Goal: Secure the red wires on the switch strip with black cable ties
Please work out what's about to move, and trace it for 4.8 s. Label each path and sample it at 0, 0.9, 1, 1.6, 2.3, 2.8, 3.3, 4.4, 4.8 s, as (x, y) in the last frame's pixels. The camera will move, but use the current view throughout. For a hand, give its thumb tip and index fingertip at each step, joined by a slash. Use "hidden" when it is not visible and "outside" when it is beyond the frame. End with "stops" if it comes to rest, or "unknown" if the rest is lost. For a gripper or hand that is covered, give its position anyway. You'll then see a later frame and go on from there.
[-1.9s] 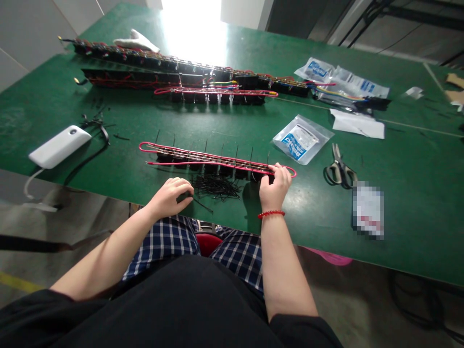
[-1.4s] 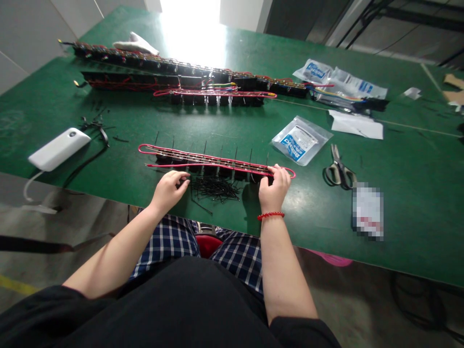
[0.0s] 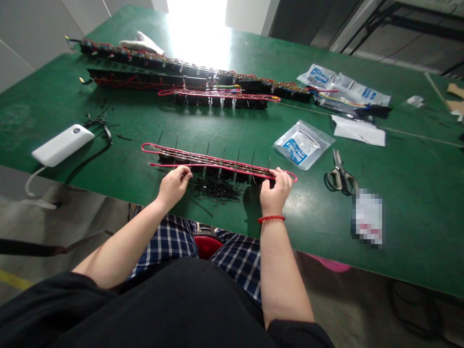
black cable tie: hidden hidden hidden hidden hidden hidden (232, 198) (243, 197) (244, 197)
left hand: (191, 174)/(191, 176) (184, 170)/(185, 169) (182, 169)/(182, 167) (178, 168)/(178, 165) (178, 168)/(179, 164) (180, 173)/(181, 170) (231, 190)/(237, 190) (239, 201)/(237, 203) (239, 203)/(238, 205)
right hand: (267, 180)/(268, 171) (267, 180)/(267, 171) (268, 180)/(268, 172) (268, 181)/(268, 172) (254, 195)/(249, 192) (241, 196)/(237, 194) (232, 202)/(232, 198) (256, 191)/(251, 192) (255, 191)/(254, 190)

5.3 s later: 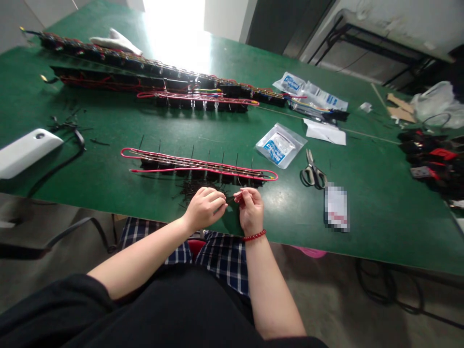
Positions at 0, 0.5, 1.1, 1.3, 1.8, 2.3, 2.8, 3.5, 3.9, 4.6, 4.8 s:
left hand: (226, 204)/(225, 206) (227, 204)/(226, 206) (221, 201)/(225, 203) (205, 187)/(210, 186) (159, 172)/(162, 164) (151, 168)/(157, 165) (158, 157)/(160, 156) (167, 158)/(165, 154) (168, 158)/(164, 156) (174, 164)/(165, 158) (175, 164)/(165, 158)

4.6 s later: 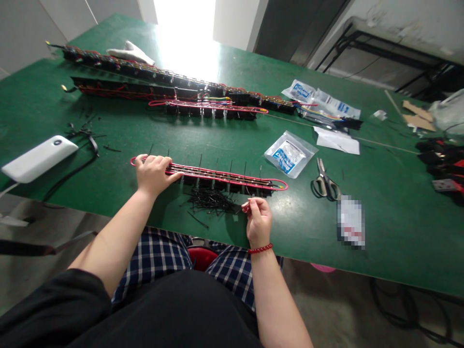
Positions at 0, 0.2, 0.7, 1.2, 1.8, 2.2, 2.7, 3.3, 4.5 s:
left hand: (182, 172)/(173, 165) (182, 171)/(173, 166) (183, 175)/(197, 169) (207, 177)/(204, 167) stops
right hand: (252, 199)/(250, 201) (252, 199)/(250, 201) (251, 200)/(249, 201) (251, 200)/(249, 201) (251, 200)/(248, 201) (249, 200)/(248, 202) (255, 201)/(254, 203) (225, 198)/(221, 184) (228, 160)/(220, 155)

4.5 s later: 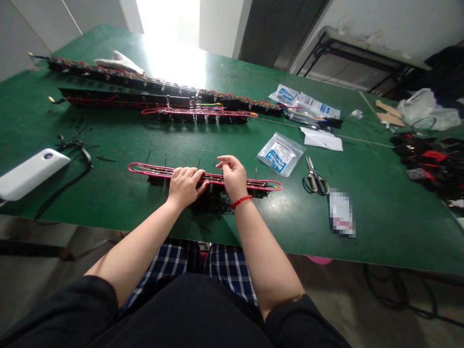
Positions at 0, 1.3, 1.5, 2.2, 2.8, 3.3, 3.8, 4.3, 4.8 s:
right hand: (225, 163)/(217, 159) (211, 157)/(207, 154) (215, 150)/(211, 143) (242, 192)/(243, 190) (238, 195)/(241, 190) (240, 195)/(242, 191) (243, 194)/(245, 192) stops

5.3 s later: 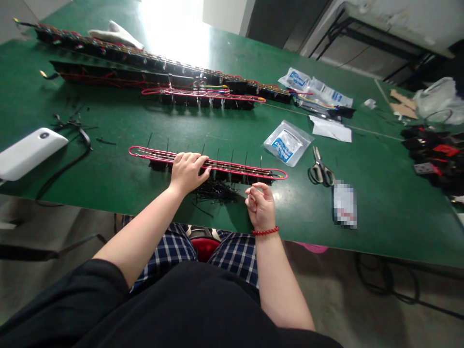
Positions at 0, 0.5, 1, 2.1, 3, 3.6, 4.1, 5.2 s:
black switch strip with looped red wires: (208, 167) (208, 167) (210, 167) (210, 168) (210, 167) (210, 168) (209, 168) (217, 152)
left hand: (209, 168)/(209, 160) (210, 168)/(210, 160) (209, 168)/(210, 160) (210, 168)/(209, 160) (209, 168)/(209, 160) (210, 168)/(209, 159) (209, 168)/(209, 159) (214, 150)/(213, 144)
right hand: (252, 188)/(255, 186) (256, 146)/(259, 148) (225, 145)/(226, 146) (222, 148)/(222, 149) (219, 152)/(217, 152) (221, 155)/(217, 155) (222, 155)/(219, 156) (225, 141)/(222, 141)

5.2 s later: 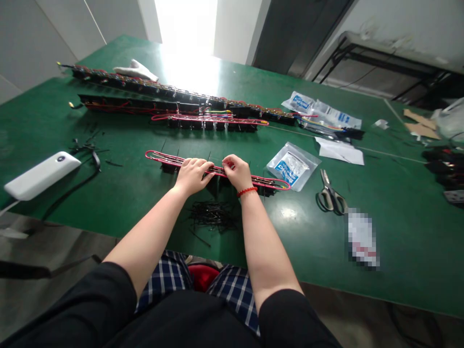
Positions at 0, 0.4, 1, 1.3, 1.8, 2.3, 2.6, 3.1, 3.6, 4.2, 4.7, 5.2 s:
black switch strip with looped red wires: (217, 175) (223, 160) (224, 155) stops
left hand: (214, 173)/(213, 166) (218, 159)/(218, 152) (221, 161)/(226, 158) (222, 160)/(225, 157) (225, 157)/(227, 157) (224, 157)/(227, 159) (225, 157)/(227, 158) (227, 157)/(227, 158) (229, 152)/(227, 157) stops
right hand: (224, 164)/(222, 164) (228, 150)/(225, 151) (230, 146)/(226, 148) (230, 146)/(227, 147) (228, 148)/(226, 148) (228, 148)/(226, 148) (227, 148)/(226, 149) (227, 150)/(225, 149) stops

